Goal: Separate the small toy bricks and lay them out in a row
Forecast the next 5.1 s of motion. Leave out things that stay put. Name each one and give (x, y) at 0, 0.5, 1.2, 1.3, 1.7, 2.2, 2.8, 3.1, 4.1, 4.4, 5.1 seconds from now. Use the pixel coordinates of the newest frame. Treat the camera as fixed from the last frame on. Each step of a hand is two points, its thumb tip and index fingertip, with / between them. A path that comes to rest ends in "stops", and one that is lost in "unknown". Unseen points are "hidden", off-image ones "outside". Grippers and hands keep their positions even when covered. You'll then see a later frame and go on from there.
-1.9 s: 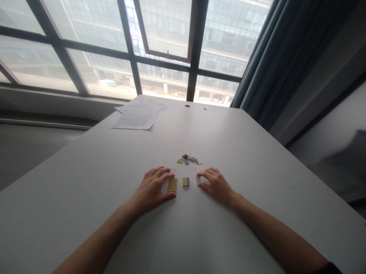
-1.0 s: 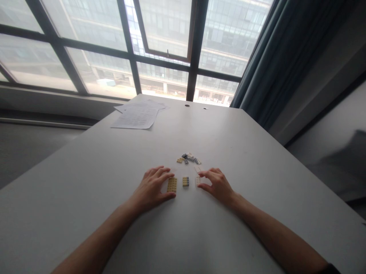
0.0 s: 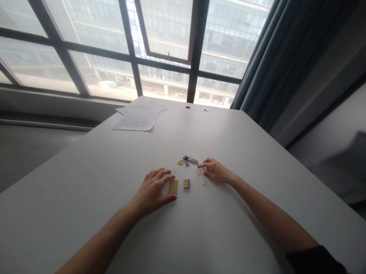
smooth white square tile: (200, 171) (200, 170) (199, 181) (195, 193) (192, 198) stops
long gray brick: (192, 161) (192, 161) (192, 161) (192, 161) (192, 161) (192, 161) (192, 161) (192, 161) (191, 160) (192, 160) (190, 174)
left hand: (175, 197)/(175, 177) (175, 196)/(175, 178) (179, 196)/(176, 181) (181, 206)/(177, 190) (190, 237)/(191, 206) (189, 231)/(191, 205) (185, 217)/(184, 199) (174, 190)/(172, 186) (170, 183)/(169, 180) (172, 181)/(172, 177) (189, 178)/(191, 167)
right hand: (205, 173)/(197, 168) (199, 174)/(196, 169) (201, 181)/(196, 183) (194, 197)/(193, 191) (195, 204)/(194, 194) (196, 202)/(194, 203) (203, 192)/(199, 185) (206, 183)/(203, 173) (192, 162)/(190, 163) (193, 161)/(192, 159) (192, 178)/(193, 166)

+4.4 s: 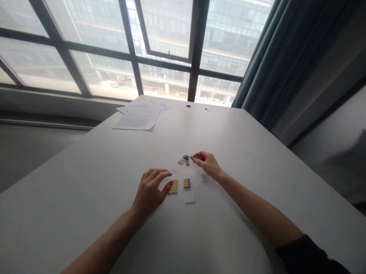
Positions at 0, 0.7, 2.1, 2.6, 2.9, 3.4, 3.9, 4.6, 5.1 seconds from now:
white studded plate: (203, 178) (203, 178) (203, 178) (203, 178) (203, 178) (203, 178) (207, 175) (210, 173) hidden
long gray brick: (193, 159) (190, 174) (192, 180) (196, 176) (195, 180) stops
long gray brick: (198, 162) (198, 162) (198, 162) (198, 162) (198, 162) (198, 162) (198, 162) (203, 157) (199, 180)
left hand: (172, 181)/(172, 176) (189, 177)/(192, 167) (188, 181)/(194, 176) (182, 175)/(184, 168) (178, 172)/(180, 166) (185, 179)/(186, 174) (176, 171)/(177, 169) (180, 176)/(182, 173) (196, 199)/(197, 184)
right hand: (193, 160)/(192, 159) (192, 178)/(194, 165) (190, 184)/(187, 179) (193, 184)/(193, 174) (195, 188)/(193, 178) (202, 181)/(201, 170) (207, 170)/(205, 162) (205, 154)/(200, 157) (200, 185)/(198, 178)

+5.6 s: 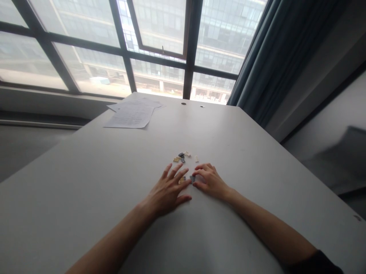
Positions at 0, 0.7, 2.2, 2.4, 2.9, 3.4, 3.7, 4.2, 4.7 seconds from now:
small gray brick: (183, 161) (183, 161) (183, 161) (183, 161) (182, 161) (181, 161) (185, 163) (191, 169) (191, 170)
left hand: (191, 197)/(192, 182) (177, 175)/(177, 167) (166, 167)/(167, 164) (166, 167)/(167, 164) (166, 167)/(167, 165) (166, 167)/(167, 165) (167, 168)/(167, 165) stops
right hand: (194, 184)/(192, 176) (201, 170)/(200, 162) (184, 164)/(182, 159) (185, 164)/(184, 160) (184, 164)/(182, 161) (182, 165)/(180, 161) (186, 166)/(185, 163) (192, 172)/(191, 168) (191, 166)/(189, 167)

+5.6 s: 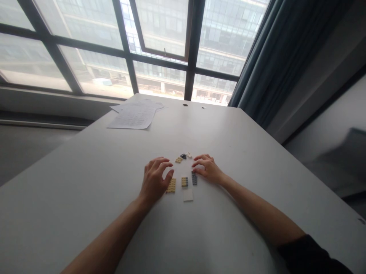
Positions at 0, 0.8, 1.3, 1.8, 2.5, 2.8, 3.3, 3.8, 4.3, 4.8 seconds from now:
narrow white brick: hidden (199, 161) (199, 161) (199, 161) (199, 159) (208, 157) (201, 180) stops
left hand: (172, 169)/(172, 167) (170, 169)/(171, 168) (170, 169)/(171, 168) (173, 171)/(174, 169) (176, 173)/(177, 170) (192, 195)/(192, 180) (193, 203)/(196, 184) (193, 202)/(196, 184) (192, 200)/(195, 181) (177, 173)/(177, 167)
right hand: (194, 170)/(192, 168) (205, 171)/(201, 161) (209, 171)/(204, 165) (206, 168)/(205, 164) (199, 162)/(197, 158) (214, 155)/(207, 158) (202, 184)/(201, 178) (200, 184)/(198, 178) (202, 180)/(200, 171) (207, 168)/(206, 164)

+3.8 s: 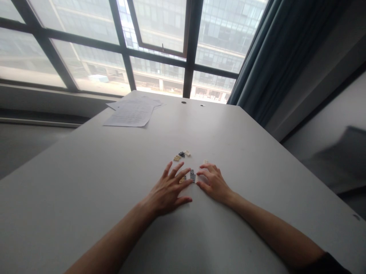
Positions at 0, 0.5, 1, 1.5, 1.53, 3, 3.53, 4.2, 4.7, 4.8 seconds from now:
white studded plate: (206, 163) (208, 163) (209, 163) (210, 158) (210, 158) (199, 178) stops
small white brick: (188, 153) (188, 153) (188, 153) (188, 153) (188, 153) (188, 153) (187, 152) (183, 170) (198, 165) (199, 168)
left hand: (191, 200)/(195, 182) (190, 198)/(193, 179) (175, 172)/(175, 165) (177, 174)/(177, 170) (178, 175)/(177, 171) (168, 165)/(167, 161) (168, 166)/(168, 163) (180, 175)/(182, 174) (181, 176)/(180, 177) (180, 176)/(179, 177)
right hand: (198, 182)/(196, 176) (200, 179)/(199, 169) (206, 166)/(204, 162) (215, 156)/(206, 159) (214, 158)/(205, 160) (200, 163)/(198, 155) (187, 152)/(186, 152) (183, 173)/(185, 175) (198, 165)/(198, 164) (201, 167)/(200, 166)

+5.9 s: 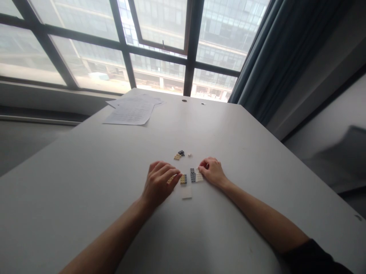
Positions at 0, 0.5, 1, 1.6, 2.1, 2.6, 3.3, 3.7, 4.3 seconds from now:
tiny white brick: (190, 155) (190, 155) (190, 155) (190, 156) (188, 173) (189, 177) (190, 179) (204, 181) (207, 179)
left hand: (180, 174)/(179, 175) (180, 174)/(179, 175) (174, 169)/(174, 169) (175, 170)/(176, 168) (184, 178)/(186, 177) (185, 180)/(187, 179) (186, 182)/(189, 180) (186, 193)/(188, 190) (192, 211)/(192, 204)
right hand: (200, 167)/(200, 168) (199, 167)/(200, 168) (196, 158)/(196, 155) (190, 156)/(190, 155) (187, 176)/(187, 172) (190, 179)/(192, 175) (190, 181)/(190, 177) (207, 182)/(205, 183) (210, 180)/(208, 181)

